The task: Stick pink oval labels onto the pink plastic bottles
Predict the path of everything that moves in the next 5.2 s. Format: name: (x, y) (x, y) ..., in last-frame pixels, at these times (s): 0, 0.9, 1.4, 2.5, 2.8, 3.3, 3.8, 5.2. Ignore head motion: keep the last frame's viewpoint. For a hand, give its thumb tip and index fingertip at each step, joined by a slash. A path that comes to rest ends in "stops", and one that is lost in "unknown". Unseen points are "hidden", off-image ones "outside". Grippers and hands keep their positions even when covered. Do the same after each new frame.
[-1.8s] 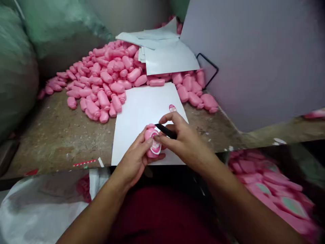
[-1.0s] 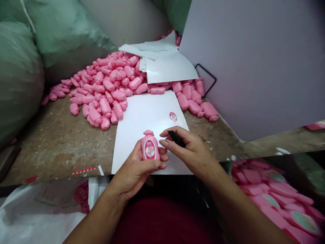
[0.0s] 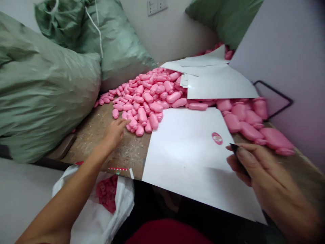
black tweezers: (237, 152) (241, 151) (229, 149) (225, 146) (231, 141) (226, 145) (260, 131) (205, 165)
pink plastic bottle: hidden (214, 165) (217, 166) (212, 165) (213, 165) (195, 150) (190, 148) (183, 168)
pink oval label: (217, 138) (217, 138) (217, 138) (217, 138) (216, 135) (217, 137) (239, 123) (188, 177)
left hand: (120, 130)/(128, 122) (206, 170)/(220, 164) (208, 169)/(228, 165) (204, 167)/(217, 163) (204, 168)/(218, 162) (211, 157)/(207, 152) (207, 156)/(204, 149) (174, 150)/(186, 149)
right hand: (230, 146)/(224, 150) (234, 147)/(229, 148) (226, 146)/(222, 147) (222, 146)/(213, 144) (229, 139)/(222, 139) (224, 145)/(218, 141) (244, 138)/(233, 132) (189, 164)/(194, 172)

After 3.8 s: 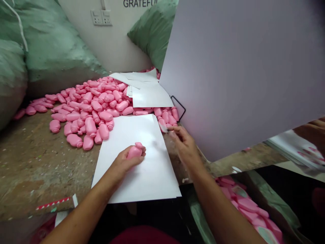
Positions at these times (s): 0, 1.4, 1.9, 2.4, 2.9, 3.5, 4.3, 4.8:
black tweezers: (173, 131) (142, 167) (142, 166) (143, 165) (143, 164) (145, 164) (146, 162) (150, 161)
pink plastic bottle: (134, 152) (128, 174) (129, 174) (129, 174) (129, 174) (129, 171) (130, 173) (81, 206)
pink oval label: (163, 127) (130, 182) (130, 181) (129, 180) (129, 179) (133, 176) (131, 173) (80, 213)
left hand: (145, 158)/(145, 151) (119, 159)/(130, 155) (120, 160)/(130, 156) (120, 160)/(131, 155) (120, 159)/(130, 155) (131, 166)/(131, 157) (131, 171)/(134, 158) (83, 222)/(95, 192)
right hand: (166, 138)/(161, 134) (128, 170)/(136, 176) (129, 169)/(137, 175) (128, 169)/(135, 173) (128, 168)/(135, 172) (132, 165)/(138, 170) (133, 167)/(133, 161) (135, 165)/(138, 161)

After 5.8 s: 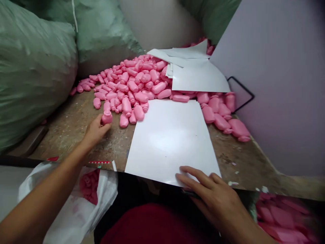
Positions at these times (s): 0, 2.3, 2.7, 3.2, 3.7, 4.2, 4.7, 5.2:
black tweezers: (190, 193) (221, 88) (193, 154) (189, 157) (188, 157) (189, 159) (204, 157) (198, 160)
pink plastic bottle: (107, 117) hidden (155, 146) (164, 141) (162, 140) (161, 141) (167, 145) (173, 158)
pink oval label: hidden (179, 163) (179, 163) (179, 163) (179, 163) (179, 163) (187, 162) (174, 164)
white backing sheet: (173, 138) (203, 62) (187, 54) stops
right hand: (196, 188)/(177, 177) (217, 91)/(216, 89) (193, 156)/(190, 155) (186, 156)/(183, 157) (184, 155)/(183, 158) (181, 156)/(182, 158) (191, 151)/(200, 160) (179, 154)/(183, 163)

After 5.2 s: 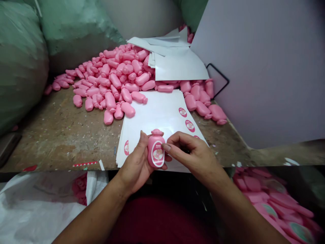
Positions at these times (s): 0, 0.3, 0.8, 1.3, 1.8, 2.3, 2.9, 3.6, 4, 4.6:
black tweezers: (180, 147) (181, 147) (181, 147) (180, 146) (177, 145) (182, 141) (164, 153) (164, 147) stops
pink plastic bottle: (156, 148) (156, 149) (156, 150) (157, 149) (156, 149) (83, 176) hidden hidden hidden hidden
pink oval label: (158, 155) (158, 155) (158, 155) (159, 153) (158, 150) (82, 180) hidden hidden hidden hidden
pink plastic bottle: (108, 117) (108, 117) (108, 117) (108, 117) (108, 117) (108, 117) (109, 119) (140, 141) (140, 141) (136, 138)
left hand: (144, 129)/(164, 133) (144, 130)/(164, 134) (148, 130)/(166, 136) (155, 138)/(163, 136) (169, 156)/(162, 136) (94, 178)/(92, 159) (114, 114)/(109, 107) (145, 134)/(144, 131) (143, 135)/(143, 131) (137, 132)/(136, 127)
right hand: (162, 144)/(167, 152) (162, 145)/(166, 152) (161, 145)/(165, 152) (162, 144)/(166, 151) (164, 140)/(166, 145) (169, 140)/(171, 144) (160, 151)/(158, 151) (160, 145)/(160, 146) (158, 144)/(159, 145) (154, 146)/(161, 148)

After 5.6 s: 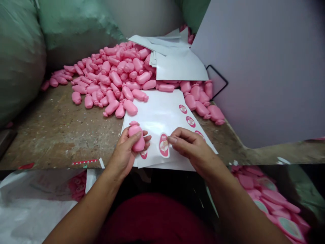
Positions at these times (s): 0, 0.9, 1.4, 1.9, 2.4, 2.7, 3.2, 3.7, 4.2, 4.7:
black tweezers: (180, 140) (176, 146) (176, 145) (176, 143) (180, 137) (168, 144) (186, 132) (159, 146) (165, 145) (161, 147)
pink plastic bottle: (136, 137) (152, 148) (152, 147) (153, 146) (153, 144) (154, 146) (72, 182) hidden hidden hidden
pink oval label: (164, 146) (155, 153) (155, 152) (156, 150) (157, 147) (159, 148) hidden hidden hidden hidden
pink plastic bottle: (111, 108) (111, 108) (111, 108) (111, 108) (111, 108) (111, 108) (111, 108) (115, 115) (120, 124) (137, 125)
left hand: (142, 132)/(138, 126) (140, 130)/(155, 130) (142, 129)/(156, 130) (148, 131)/(158, 130) (168, 154)/(156, 130) (172, 164)/(159, 133) (85, 172)/(87, 157) (116, 108)/(115, 103) (127, 124)/(119, 120) (143, 127)/(138, 124)
right hand: (165, 138)/(173, 146) (158, 144)/(166, 152) (157, 143)/(165, 150) (157, 143)/(165, 150) (167, 136)/(172, 140) (154, 149)/(160, 141) (168, 133)/(173, 136) (153, 144)/(150, 146) (160, 143)/(159, 143) (155, 145)/(156, 146)

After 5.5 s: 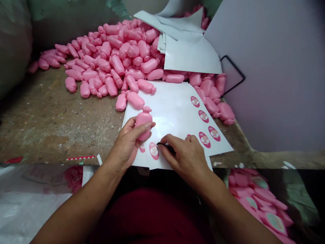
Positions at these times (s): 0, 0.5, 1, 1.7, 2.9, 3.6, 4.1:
black tweezers: (167, 146) (167, 146) (168, 147) (168, 146) (187, 146) (183, 146) (183, 145)
pink plastic bottle: (144, 125) (144, 125) (142, 124) (140, 124) (140, 124) (157, 148) (157, 148)
pink oval label: (154, 151) (154, 151) (154, 151) (154, 151) (167, 155) (158, 153) (158, 151)
left hand: (152, 122)/(148, 119) (152, 123)/(146, 119) (149, 121)/(144, 118) (149, 121)/(142, 118) (149, 121)/(141, 117) (144, 124)/(161, 128) (145, 124)/(162, 130)
right hand: (160, 144)/(162, 145) (160, 144)/(161, 145) (160, 144)/(162, 145) (160, 143)/(161, 145) (166, 146)/(179, 153) (162, 144)/(174, 153) (160, 143)/(171, 152)

